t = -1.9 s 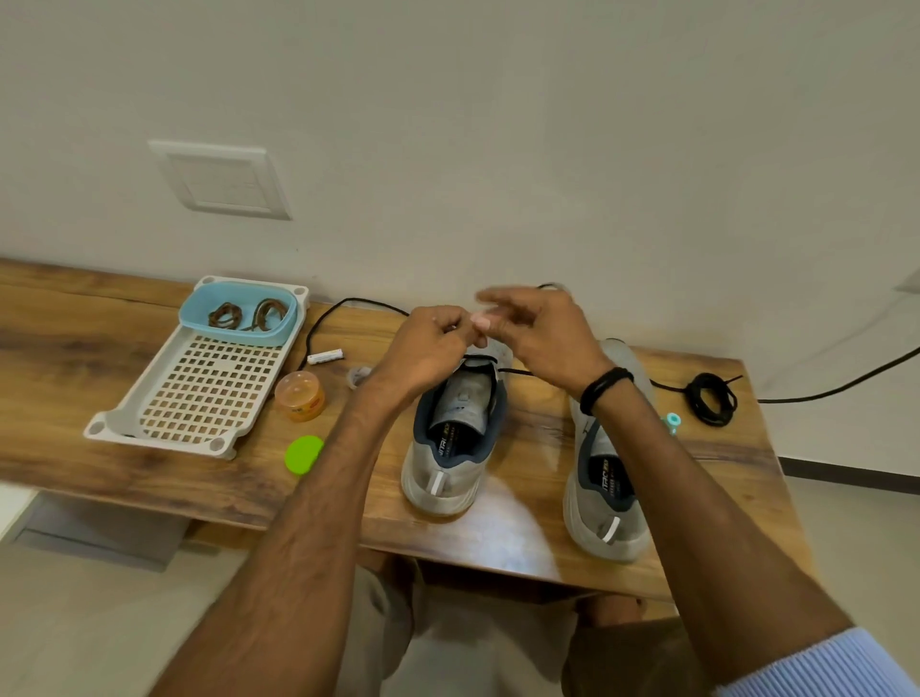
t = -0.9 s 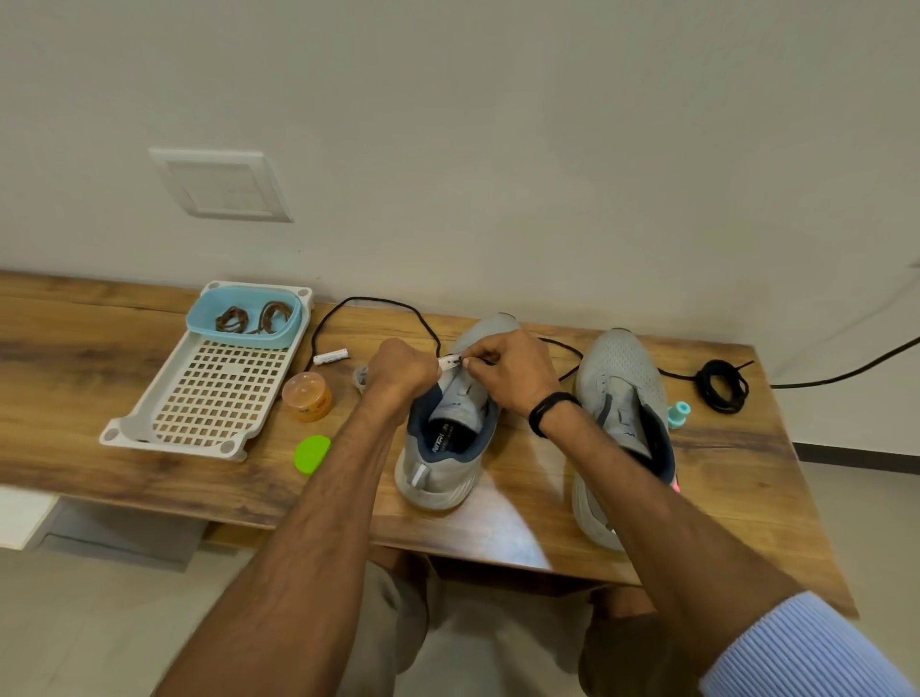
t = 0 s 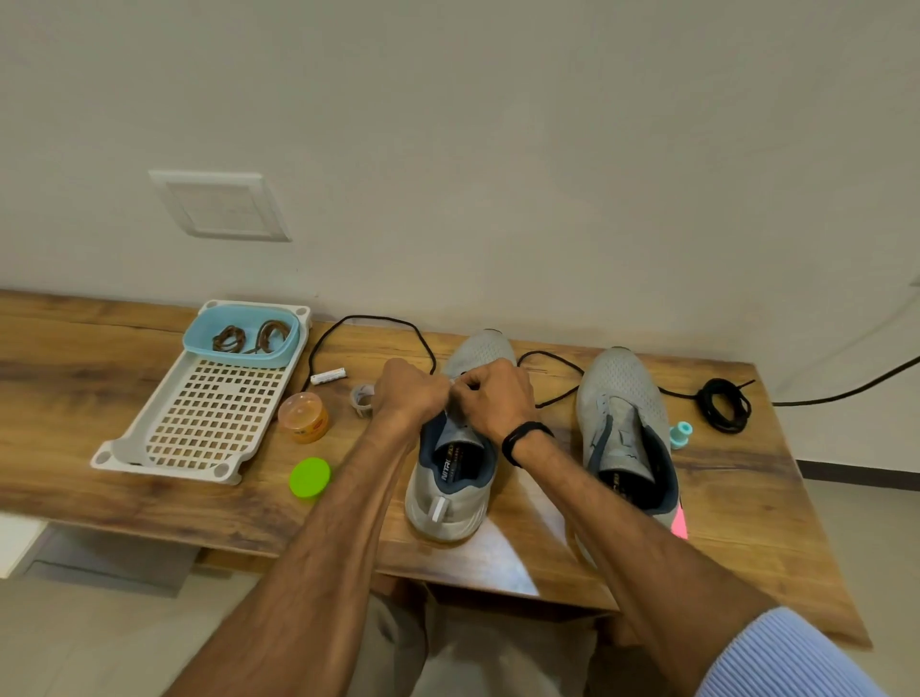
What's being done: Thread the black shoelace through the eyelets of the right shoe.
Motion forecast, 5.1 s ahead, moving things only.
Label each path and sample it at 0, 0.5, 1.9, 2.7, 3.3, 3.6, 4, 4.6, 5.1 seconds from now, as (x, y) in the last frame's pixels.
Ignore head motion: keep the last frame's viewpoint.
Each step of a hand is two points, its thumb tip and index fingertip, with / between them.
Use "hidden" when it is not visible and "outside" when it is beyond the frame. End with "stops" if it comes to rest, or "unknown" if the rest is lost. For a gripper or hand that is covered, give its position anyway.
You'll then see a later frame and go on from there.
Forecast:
grey sneaker: (460, 438) (464, 439) (468, 436) (473, 441) (475, 434) (477, 429) stops
black shoelace: (457, 379) (464, 383) (461, 379) (454, 389) (430, 377) (441, 377) (437, 378) (450, 374) (438, 381)
left hand: (435, 387)/(432, 392) (456, 390)/(451, 393) (449, 377)/(443, 388) (418, 374)/(388, 315) (361, 351)/(355, 369) (407, 364)/(397, 319) (376, 353)/(388, 360) (444, 365)/(443, 363) (408, 394)/(403, 410)
right hand: (459, 386)/(454, 403) (470, 391)/(463, 405) (460, 387)/(458, 367) (473, 407)/(531, 375) (520, 387)/(526, 402) (521, 384)/(527, 396) stops

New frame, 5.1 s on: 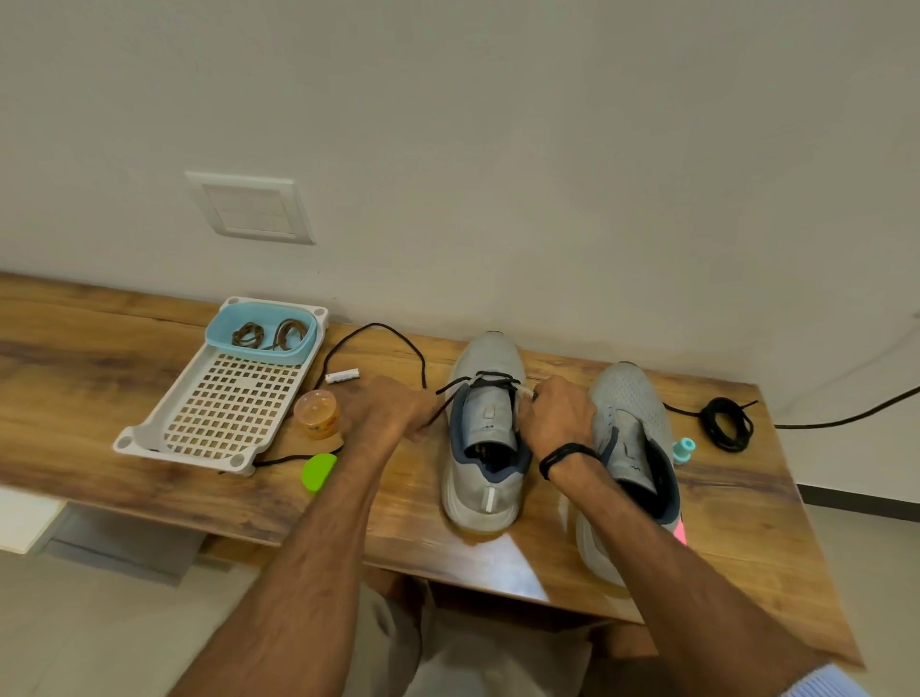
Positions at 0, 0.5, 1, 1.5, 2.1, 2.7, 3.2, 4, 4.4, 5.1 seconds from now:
black shoelace: (451, 385) (458, 379) (456, 386) (447, 361) (464, 359) (479, 376) (473, 380) (473, 374) (477, 366) (473, 361)
left hand: (422, 397)/(416, 411) (450, 373)/(433, 380) (460, 335)/(451, 310) (416, 362)/(387, 346) (443, 337)/(441, 336) (462, 379)/(455, 385) (463, 387)/(460, 393) (473, 378)/(465, 400) (465, 366)/(458, 384) (448, 332)/(460, 344)
right hand: (533, 388)/(539, 405) (531, 389)/(537, 404) (465, 350)/(464, 333) (549, 330)/(541, 334) (534, 351)/(524, 350) (531, 373)/(518, 363) (519, 390)/(527, 382) (526, 389)/(526, 386) (518, 384)/(528, 379) (517, 361)/(519, 348)

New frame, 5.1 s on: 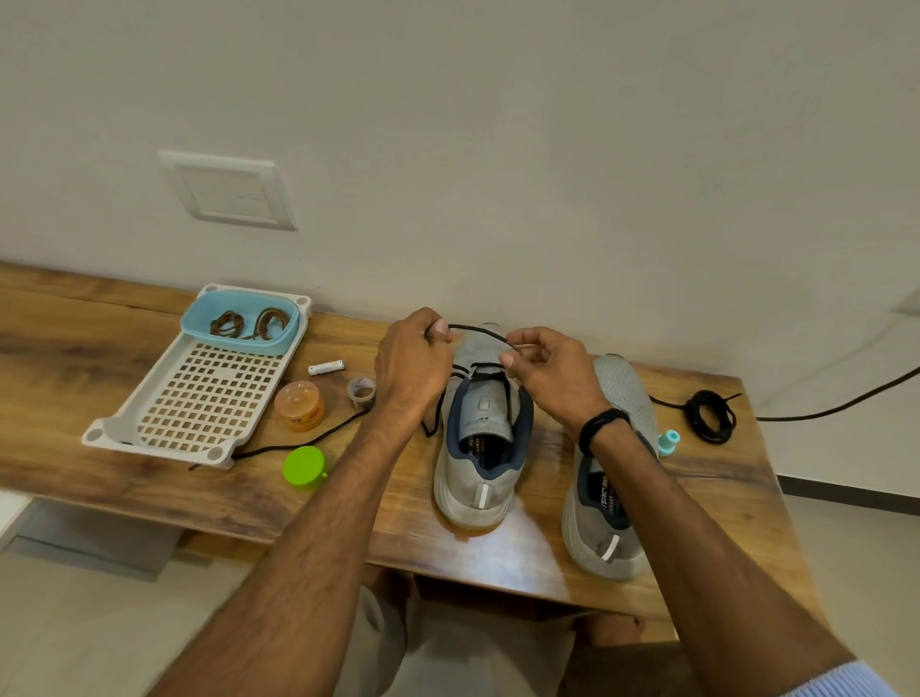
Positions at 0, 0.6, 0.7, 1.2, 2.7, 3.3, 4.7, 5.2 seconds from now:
black shoelace: (460, 352) (482, 365) (480, 366) (420, 396) (425, 397) (425, 394) (422, 396) (415, 403)
left hand: (434, 323)/(447, 335) (492, 337)/(489, 342) (477, 338)/(476, 343) (504, 371)/(498, 370) (503, 384)/(500, 388) (507, 388)/(501, 386) (512, 373)/(492, 375) (495, 374)/(495, 371)
right hand: (504, 352)/(507, 339) (501, 349)/(507, 349) (499, 371)/(519, 377) (526, 394)/(525, 384) (516, 384)/(514, 385) (515, 384)/(519, 389) (502, 386)/(501, 377) (516, 380)/(525, 399)

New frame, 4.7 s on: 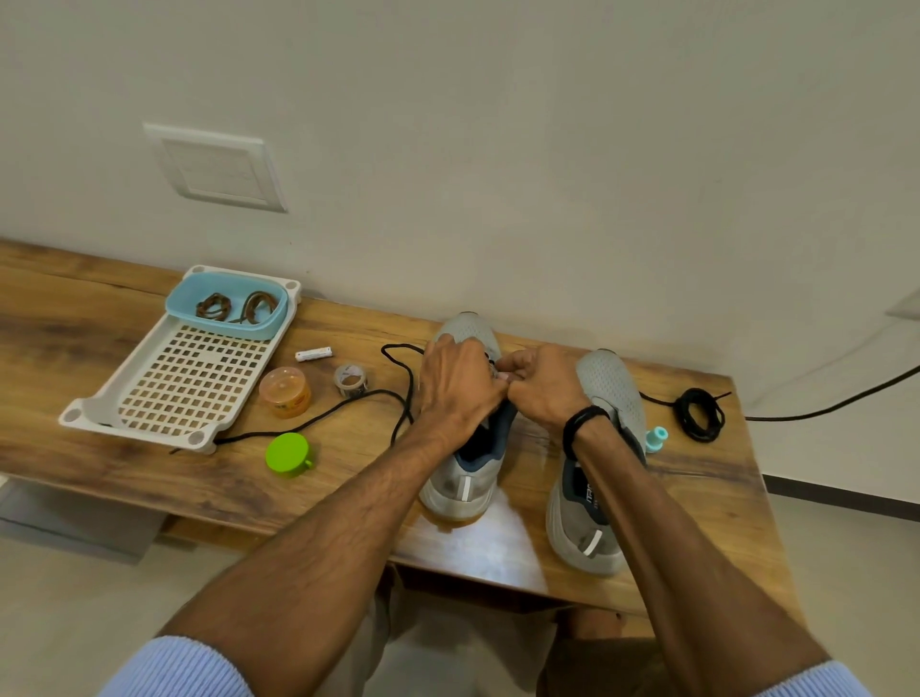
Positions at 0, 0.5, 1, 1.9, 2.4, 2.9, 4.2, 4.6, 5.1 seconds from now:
black shoelace: (410, 385) (403, 393) (410, 390) (479, 362) (483, 365) (482, 362) (482, 366) (503, 370) (483, 359)
left hand: (502, 364)/(482, 367) (485, 365)/(485, 362) (487, 372)/(487, 379) (468, 383)/(470, 338) (462, 393)/(456, 350) (476, 393)/(457, 334) (444, 388)/(405, 328) (443, 386)/(416, 343) (472, 326)/(477, 281)
right hand: (492, 378)/(491, 369) (506, 372)/(515, 391) (515, 374)/(510, 384) (496, 367)/(501, 374) (563, 344)/(564, 340) (499, 341)/(504, 367) (528, 363)/(528, 364) (604, 340)/(607, 342) (502, 319)/(491, 332)

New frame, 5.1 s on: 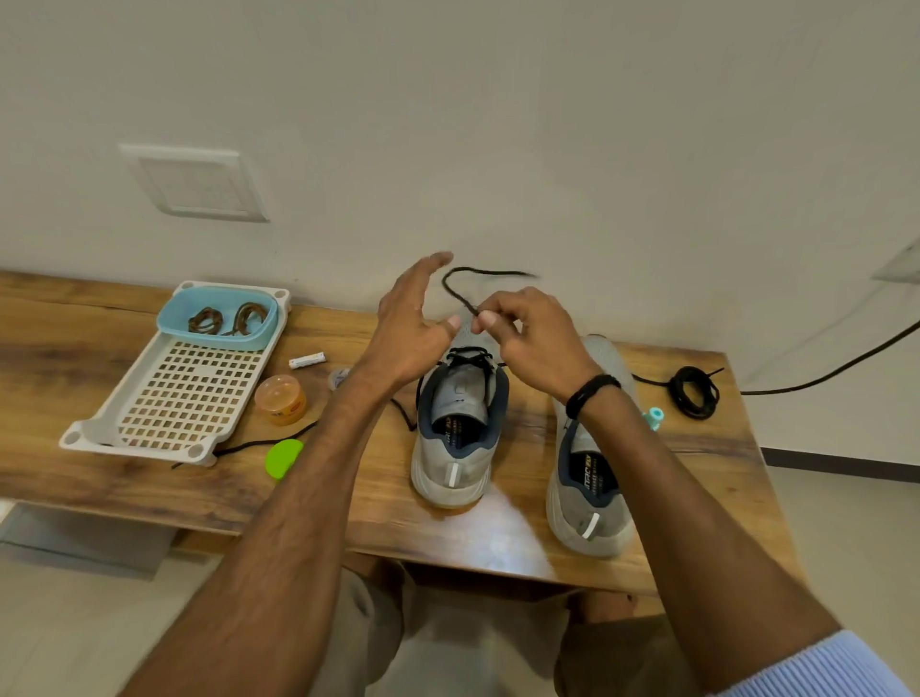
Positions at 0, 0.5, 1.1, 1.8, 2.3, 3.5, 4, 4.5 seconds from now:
black shoelace: (470, 352) (467, 352) (466, 351) (458, 353) (457, 352) (448, 369) stops
left hand: (458, 320)/(459, 275) (456, 302)/(458, 331) (449, 312)/(459, 340) (447, 301)/(451, 339) (440, 327)/(449, 333) (424, 361)/(419, 376) (432, 356)/(427, 378) (434, 355)/(416, 377)
right hand: (485, 312)/(476, 325) (497, 315)/(508, 280) (535, 309)/(534, 309) (476, 308)/(467, 310) (462, 317)/(458, 324) (458, 363)/(455, 366) stops

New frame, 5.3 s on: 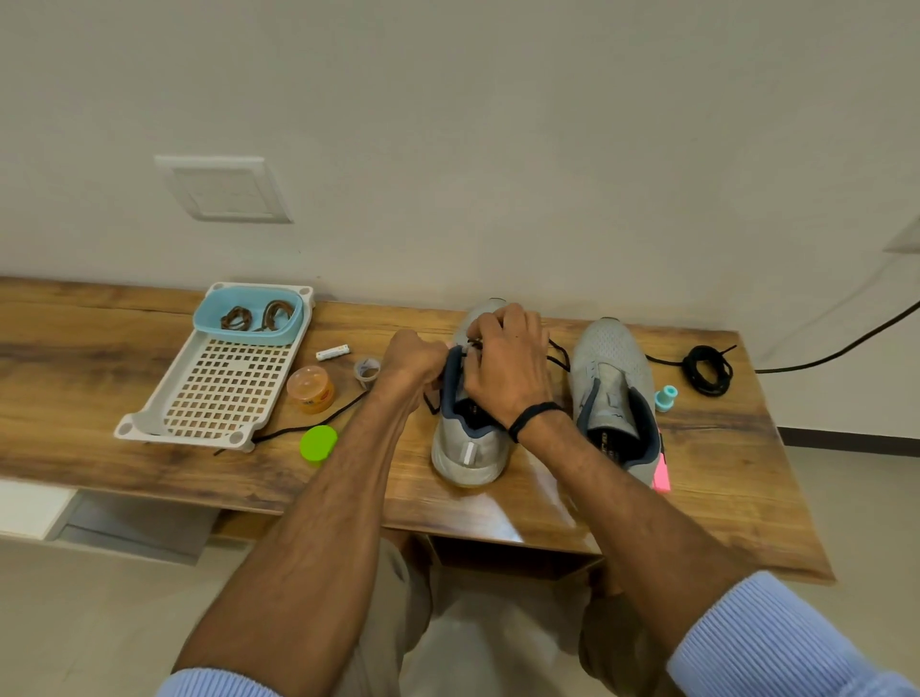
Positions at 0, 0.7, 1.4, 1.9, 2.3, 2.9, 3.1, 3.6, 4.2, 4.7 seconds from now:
grey sneaker: (473, 395) (491, 383) (491, 384) (492, 384) (491, 385) (490, 385) (493, 387) (499, 387) (490, 389) (488, 393)
black shoelace: (469, 345) (463, 347) (466, 346) (472, 339) (474, 349) (472, 349) (481, 343) (487, 345) (489, 345) (479, 348)
left hand: (452, 345)/(432, 354) (340, 324)/(338, 331) (391, 320)/(399, 312) (457, 346)/(463, 261) (463, 353)/(465, 341) (454, 362)/(452, 353) (476, 350)/(470, 338) (506, 361)/(472, 340) (478, 354)/(452, 352) (438, 344)/(441, 354)
right hand: (471, 352)/(474, 338) (473, 360)/(481, 383) (477, 360)/(483, 380) (468, 361)/(478, 380) (470, 355)/(480, 375) (470, 362)/(489, 387) (494, 362)/(514, 378) (524, 347)/(530, 359) (521, 352)/(543, 368) (524, 350)/(536, 368)

